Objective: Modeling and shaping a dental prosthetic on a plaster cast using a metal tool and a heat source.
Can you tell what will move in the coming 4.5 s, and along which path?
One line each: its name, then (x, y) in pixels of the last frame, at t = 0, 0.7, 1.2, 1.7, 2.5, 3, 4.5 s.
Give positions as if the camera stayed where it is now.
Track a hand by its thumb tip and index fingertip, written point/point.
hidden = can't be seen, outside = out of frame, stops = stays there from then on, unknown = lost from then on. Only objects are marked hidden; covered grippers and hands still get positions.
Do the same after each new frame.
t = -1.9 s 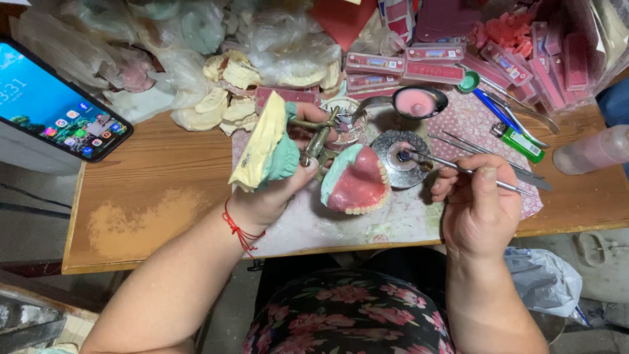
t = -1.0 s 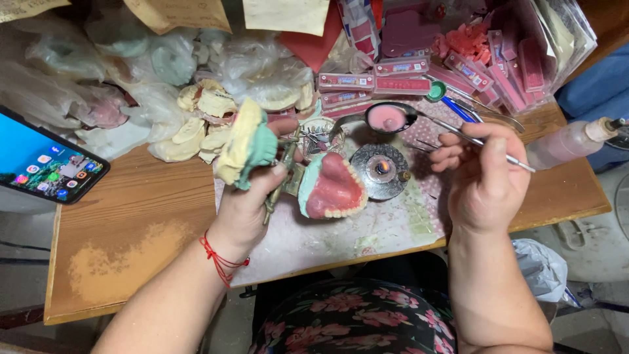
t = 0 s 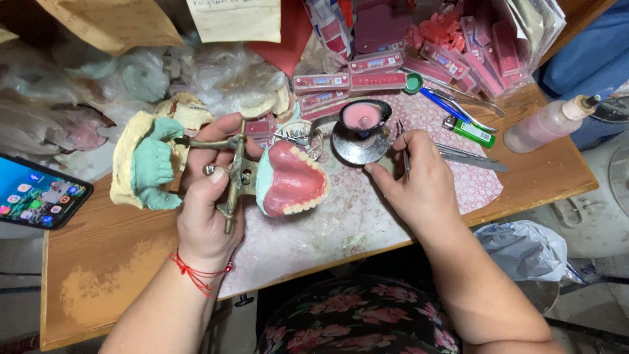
metal articulator with plaster casts and wax denture: (237, 175) (230, 175) (233, 173) (225, 169) (229, 169) stops
metal wax spatula: (406, 159) (413, 161) (423, 165) stops
small piece of pink wax: hidden hidden hidden hidden (405, 31) (360, 113) (361, 115)
left hand: (220, 174)/(236, 120) (216, 175)/(227, 117) (221, 177)/(231, 120) (214, 170)/(223, 116) (218, 172)/(228, 115) stops
right hand: (373, 169)/(401, 149) (422, 166)/(416, 160) (457, 85)/(461, 93) (423, 38)/(431, 34) (410, 40)/(408, 34) (367, 105)/(362, 101) (419, 38)/(424, 33)

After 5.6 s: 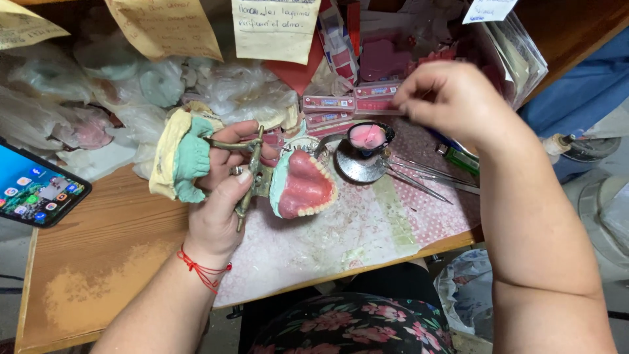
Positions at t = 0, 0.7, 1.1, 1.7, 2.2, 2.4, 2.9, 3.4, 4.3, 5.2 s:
metal articulator with plaster casts and wax denture: (254, 175) (240, 174) (198, 168) (138, 223) (253, 168) (280, 153) (262, 162) (276, 172) (298, 181) (285, 174)
metal wax spatula: (421, 187) (421, 187) (421, 187) (421, 187) (411, 183) (412, 182) (412, 195) (423, 170) (436, 167) (435, 168)
left hand: (247, 177)/(253, 128) (232, 171)/(237, 123) (176, 161)/(190, 117) (110, 219)/(125, 157) (261, 166)/(254, 127) (286, 149)/(286, 118) (264, 154)/(269, 118) (275, 173)/(280, 132) (312, 182)/(309, 153) (290, 173)/(290, 145)
right hand: (404, 107)/(397, 103) (436, 141)/(441, 141) (326, 293)/(344, 217) outside (426, 202)/(430, 199) (432, 203)/(423, 199) (391, 197)/(381, 180) (421, 162)/(401, 160) (431, 161)/(418, 156) (431, 162)/(419, 157)

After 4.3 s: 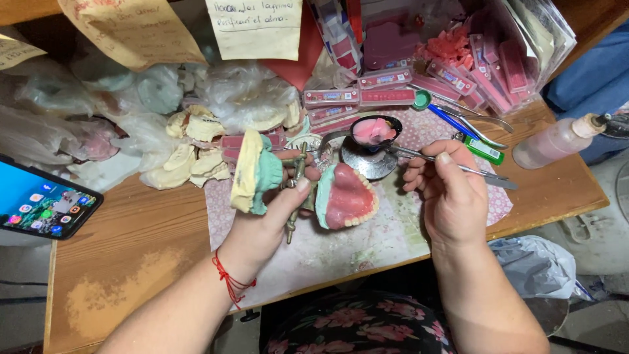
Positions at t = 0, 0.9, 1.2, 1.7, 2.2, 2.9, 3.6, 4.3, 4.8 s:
metal articulator with plaster casts and wax denture: (298, 187) (284, 179) (289, 178) (282, 173) (277, 166) (274, 171) (275, 176) (273, 174) (267, 175)
metal wax spatula: (447, 162) (446, 162) (447, 163) (449, 163) (449, 162) (438, 161) (442, 159) (440, 159) (419, 214)
left hand: (311, 187)/(309, 156) (288, 179)/(289, 148) (283, 185)/(292, 149) (273, 171)/(286, 140) (261, 158)/(284, 139) (229, 149)/(278, 124) (233, 154)/(275, 126) (226, 155)/(260, 120) (222, 166)/(262, 121)
right hand: (441, 157)/(426, 151) (441, 157)/(428, 152) (439, 156)/(430, 152) (441, 157)/(431, 152) (440, 156)/(430, 152) (450, 152)/(433, 157) (451, 153)/(436, 152) (448, 152)/(434, 152) (442, 221)/(425, 215)

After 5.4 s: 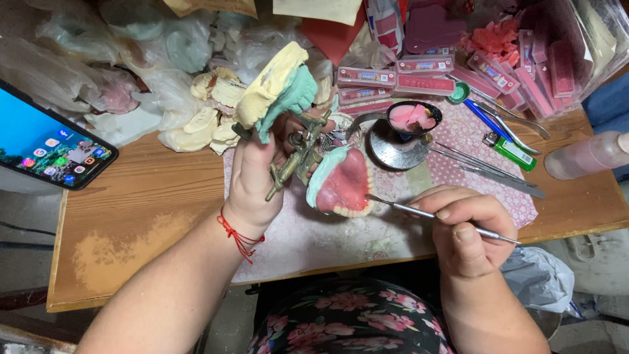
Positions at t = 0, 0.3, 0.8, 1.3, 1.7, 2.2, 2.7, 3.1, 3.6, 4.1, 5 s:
metal wax spatula: (444, 219) (439, 227) (444, 215) (447, 215) (447, 218) (445, 218) (447, 211) (441, 223) (439, 222) (432, 233) (484, 157)
left hand: (268, 132)/(312, 112) (267, 131)/(311, 108) (264, 129)/(306, 100) (265, 124)/(313, 136) (265, 122)/(299, 87) (267, 121)/(300, 85) (270, 123)/(308, 95) (269, 124)/(307, 92) (269, 126)/(302, 88) (271, 136)/(305, 93) (282, 137)/(303, 101)
right hand: (460, 228)/(445, 219) (456, 233)/(434, 228) (462, 227)/(445, 216) (466, 224)/(449, 216) (468, 230)/(452, 220) (465, 228)/(448, 219) (468, 220)/(459, 211) (468, 235)/(443, 224) (462, 235)/(440, 224) (456, 251)/(429, 235) (505, 154)/(491, 153)

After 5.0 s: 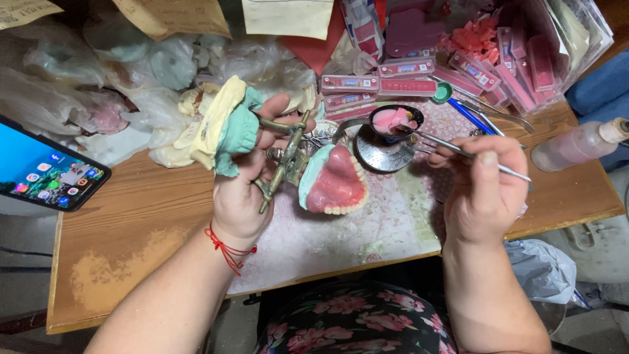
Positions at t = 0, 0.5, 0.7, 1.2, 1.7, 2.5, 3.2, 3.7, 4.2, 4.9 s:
metal wax spatula: (466, 154) (426, 228) (425, 230) (417, 238) (415, 237) (424, 231) (431, 210) (427, 218) (437, 203) (474, 159)
left hand: (264, 148)/(285, 111) (256, 163)/(274, 102) (252, 165)/(272, 103) (255, 168)/(268, 117) (262, 172)/(267, 116) (260, 169)/(267, 118) (261, 165)/(274, 115) (261, 163)/(277, 114) (269, 165)/(289, 119) (279, 167)/(280, 111)
right hand: (485, 151)/(473, 150) (453, 244)/(425, 230) (446, 245)/(423, 232) (431, 261)/(415, 239) (426, 259)/(412, 241) (442, 250)/(424, 233) (459, 229)/(438, 213) (453, 231)/(429, 219) (462, 212)/(451, 202) (492, 153)/(479, 154)

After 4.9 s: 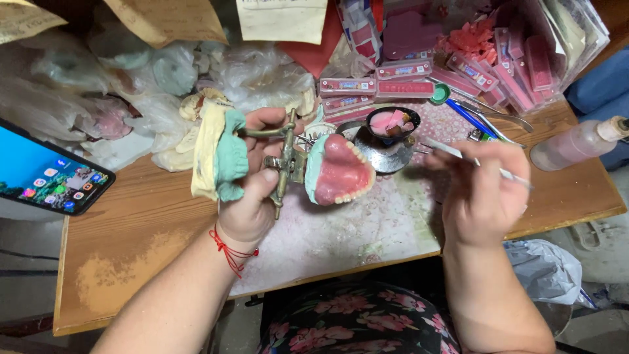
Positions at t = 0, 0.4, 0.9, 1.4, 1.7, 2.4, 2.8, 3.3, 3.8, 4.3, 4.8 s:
metal articulator with plaster casts and wax denture: (286, 163) (287, 161) (297, 180) (294, 209) (291, 209) (287, 207) (284, 206) (284, 205) (287, 204) (289, 203) (283, 190)
metal wax spatula: (470, 160) (463, 149) (486, 179) (439, 209) (440, 212) (437, 223) (439, 219) (436, 217) (433, 196) (431, 210) (460, 146)
left hand: (275, 170)/(277, 115) (293, 170)/(275, 120) (310, 199)/(283, 151) (305, 220)/(283, 188) (298, 222)/(276, 189) (297, 222)/(268, 186) (297, 223)/(265, 185) (295, 219)/(265, 181) (297, 220)/(274, 180) (297, 220)/(275, 179) (290, 206)/(267, 152)
right hand: (487, 154)/(475, 155) (479, 143)/(466, 145) (526, 185)/(494, 175) (466, 216)/(444, 207) (469, 222)/(450, 213) (462, 235)/(443, 228) (469, 236)/(444, 221) (464, 234)/(444, 222) (460, 210)/(442, 197) (462, 219)/(438, 212) (487, 139)/(466, 142)

